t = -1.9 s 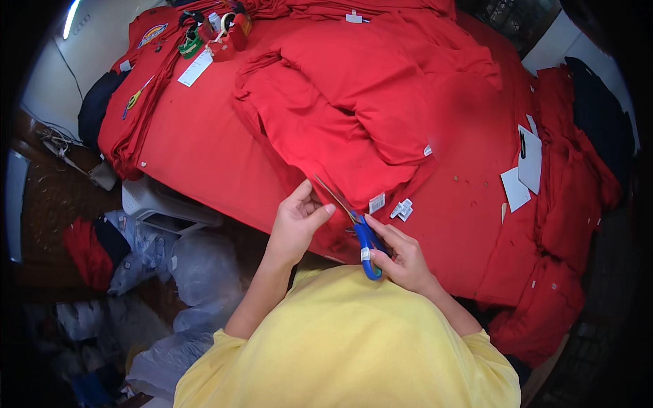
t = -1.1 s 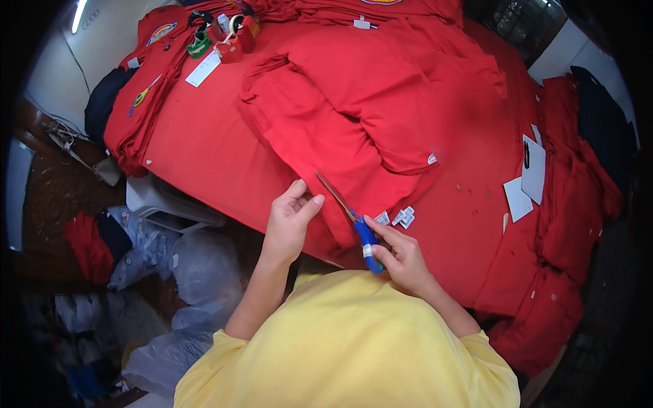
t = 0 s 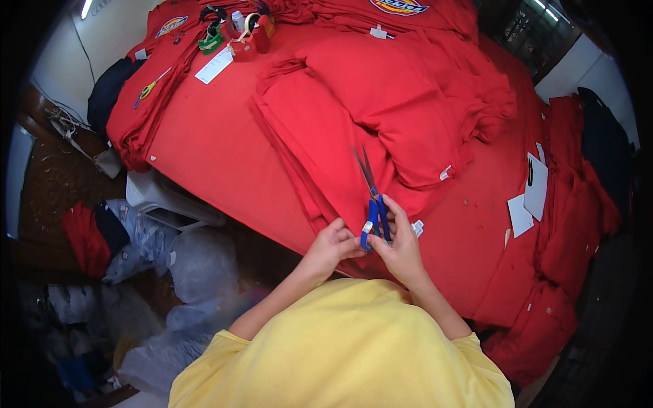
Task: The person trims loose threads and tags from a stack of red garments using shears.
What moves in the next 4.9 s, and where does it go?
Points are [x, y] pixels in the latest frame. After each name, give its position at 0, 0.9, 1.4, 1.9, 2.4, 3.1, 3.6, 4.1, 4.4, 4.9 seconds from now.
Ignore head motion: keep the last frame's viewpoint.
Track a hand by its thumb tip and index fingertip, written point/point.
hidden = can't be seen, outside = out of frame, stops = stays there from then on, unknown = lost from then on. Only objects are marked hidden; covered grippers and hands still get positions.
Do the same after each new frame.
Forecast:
blue-handled shears: [374, 199] [372, 214] [432, 150] [429, 152] [412, 188] [393, 203] [372, 219] [368, 220] [361, 228] [363, 231]
red T-shirt: [324, 163] [325, 148] [341, 173] [341, 173] hidden hidden hidden hidden hidden hidden
red T-shirt: hidden hidden hidden hidden [339, 155] [334, 132] [331, 138] [327, 129] [330, 132] [330, 136]
left hand: [361, 238]/[361, 218] [264, 66]/[259, 63] [357, 85]/[349, 55] [293, 110]/[283, 95] [331, 189]/[309, 197] [331, 153]/[325, 148] [321, 186]/[317, 184] [327, 163]/[332, 167] [332, 176]/[341, 167] [338, 191]/[345, 178]
right hand: [372, 234]/[383, 199] [375, 230]/[381, 198] [425, 170]/[438, 149] [421, 172]/[438, 152] [403, 212]/[416, 183] [388, 229]/[398, 202] [372, 245]/[377, 221] [364, 252]/[377, 219] [362, 263]/[377, 229] [365, 259]/[375, 227]

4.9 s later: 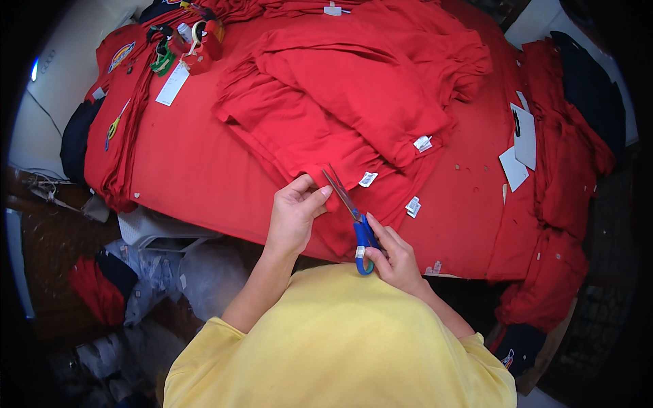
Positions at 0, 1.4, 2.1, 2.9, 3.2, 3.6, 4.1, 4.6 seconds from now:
blue-handled shears: [359, 221] [370, 204] [402, 205] [259, 125] [259, 123] [263, 127] stops
red T-shirt: [304, 135] [307, 143] [307, 147] [285, 116] [284, 108] stops
left hand: [325, 189]/[329, 173] [335, 207]/[336, 187] [213, 108]/[226, 101] [227, 114]/[226, 100] [231, 114]/[230, 99] [233, 111]/[231, 98] [233, 111]/[233, 100] [229, 111]/[232, 105]
right hand: [368, 249]/[371, 215] [369, 242]/[372, 206] [410, 230]/[408, 200] [274, 146]/[267, 117] [274, 145]/[268, 117] [277, 146]/[271, 121] [283, 144]/[273, 122] [284, 148]/[277, 116]

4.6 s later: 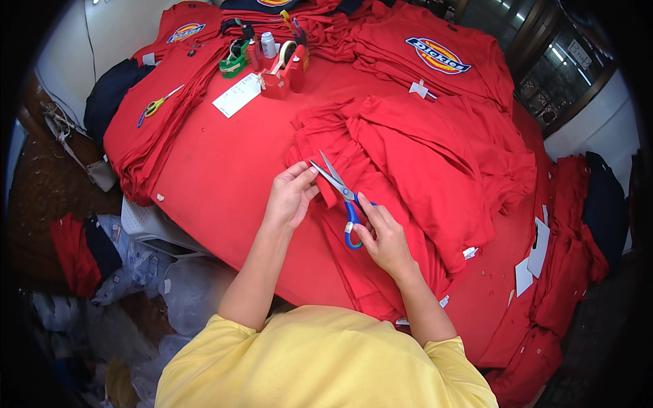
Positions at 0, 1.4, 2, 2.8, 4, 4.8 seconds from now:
blue-handled shears: [348, 197] [346, 202] [414, 288] [453, 193] [374, 298] [412, 316]
red T-shirt: [371, 187] [370, 191] [365, 206] [370, 223] hidden hidden
red T-shirt: hidden hidden hidden [412, 165] [371, 222] [373, 239]
folded pile of red T-shirts: [446, 163] [446, 163] [446, 163] [475, 158] [453, 174] [453, 174]
left hand: [313, 167]/[318, 161] [314, 172]/[319, 167] [292, 142]/[284, 138] [390, 112]/[394, 96] [352, 272]/[341, 276] [377, 327]/[378, 316]
right hand: [357, 227]/[362, 195] [356, 230]/[358, 200] [413, 312]/[431, 280] [444, 217]/[467, 196] [382, 314]/[387, 289] [411, 341]/[416, 314]

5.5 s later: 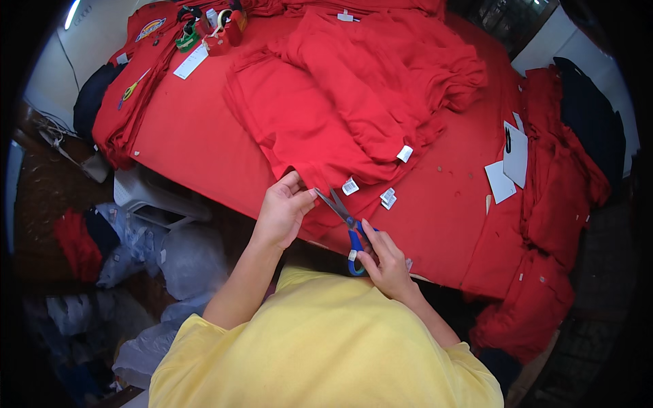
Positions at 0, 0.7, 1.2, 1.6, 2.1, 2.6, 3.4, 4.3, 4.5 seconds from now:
blue-handled shears: [352, 223] [358, 218] [353, 216] [347, 219] [344, 227] [340, 223] [335, 221] [327, 190] [325, 195]
red T-shirt: [301, 122] [305, 119] [297, 123] [297, 125] [298, 131] [298, 133] [296, 135] [296, 128] [301, 130]
left hand: [315, 190]/[317, 169] [328, 186]/[328, 166] [322, 191]/[323, 171] [319, 199]/[318, 176] [311, 200]/[311, 179] [318, 211]/[312, 180] [312, 211]/[310, 181] [294, 162]/[301, 162] [256, 110]/[264, 108]
right hand: [361, 254]/[366, 221] [366, 244]/[368, 213] [361, 244]/[362, 211] [356, 250]/[358, 216] [357, 254]/[355, 221] [351, 253]/[352, 219] [347, 248]/[345, 219] [334, 219]/[334, 188] [336, 223]/[334, 189]

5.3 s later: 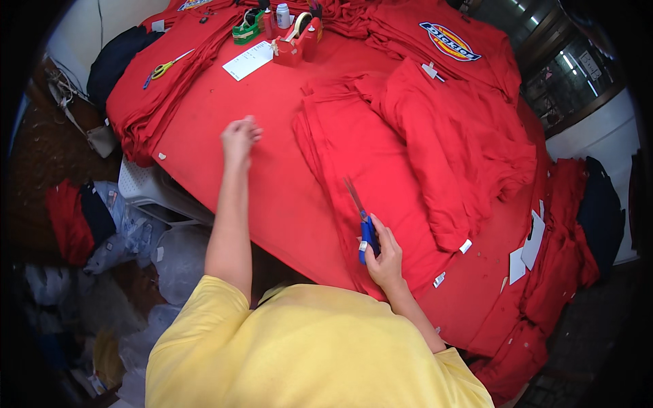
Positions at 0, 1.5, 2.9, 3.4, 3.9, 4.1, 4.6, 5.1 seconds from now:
blue-handled shears: [364, 219] [370, 183] [371, 185] [360, 148] [355, 147] [354, 149] [351, 144] [348, 136]
red T-shirt: [372, 189] [366, 165] [365, 161] [383, 163] [382, 160] [380, 160] [378, 157] [380, 153]
left hand: [259, 115]/[266, 128] [314, 114]/[305, 112] [313, 112]/[305, 117] [333, 119]/[336, 110] stops
right hand: [369, 243]/[376, 216] [369, 208]/[372, 187] [372, 207]/[373, 189] [362, 175]/[374, 150] [361, 171]/[366, 148] [359, 172]/[363, 153] [357, 167]/[359, 149] [354, 157]/[357, 136]

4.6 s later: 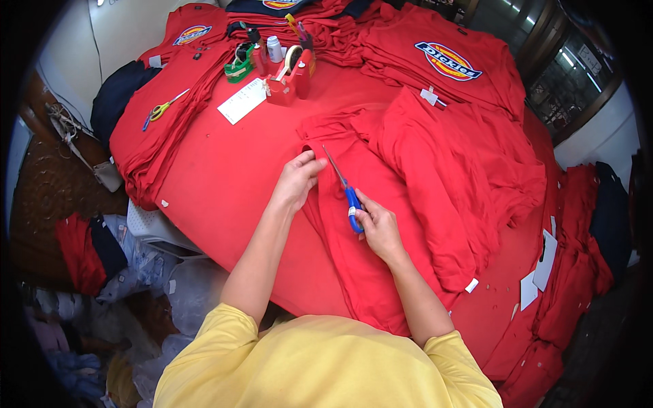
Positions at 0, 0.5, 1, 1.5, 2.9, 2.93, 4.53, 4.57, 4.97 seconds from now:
blue-handled shears: [348, 189] [344, 181] [351, 178] [353, 183] [390, 309] [399, 304] [453, 212] [452, 213] [482, 221]
red T-shirt: [375, 204] [377, 200] [377, 203] [378, 205] [372, 230] stops
left hand: [323, 165]/[324, 150] [326, 167]/[329, 150] [324, 171]/[323, 150] [313, 147]/[319, 146] [312, 192]/[307, 179] [319, 198]/[317, 187] [378, 135]/[364, 107] [379, 140]/[363, 111] [394, 158]/[374, 135]
right hand: [355, 213]/[356, 193] [351, 203]/[354, 180] [359, 200]/[356, 181] [364, 205]/[364, 181] [395, 332]/[397, 304] [397, 333]/[400, 304] [452, 239]/[475, 219] [441, 236]/[465, 217] [470, 240]/[491, 220]

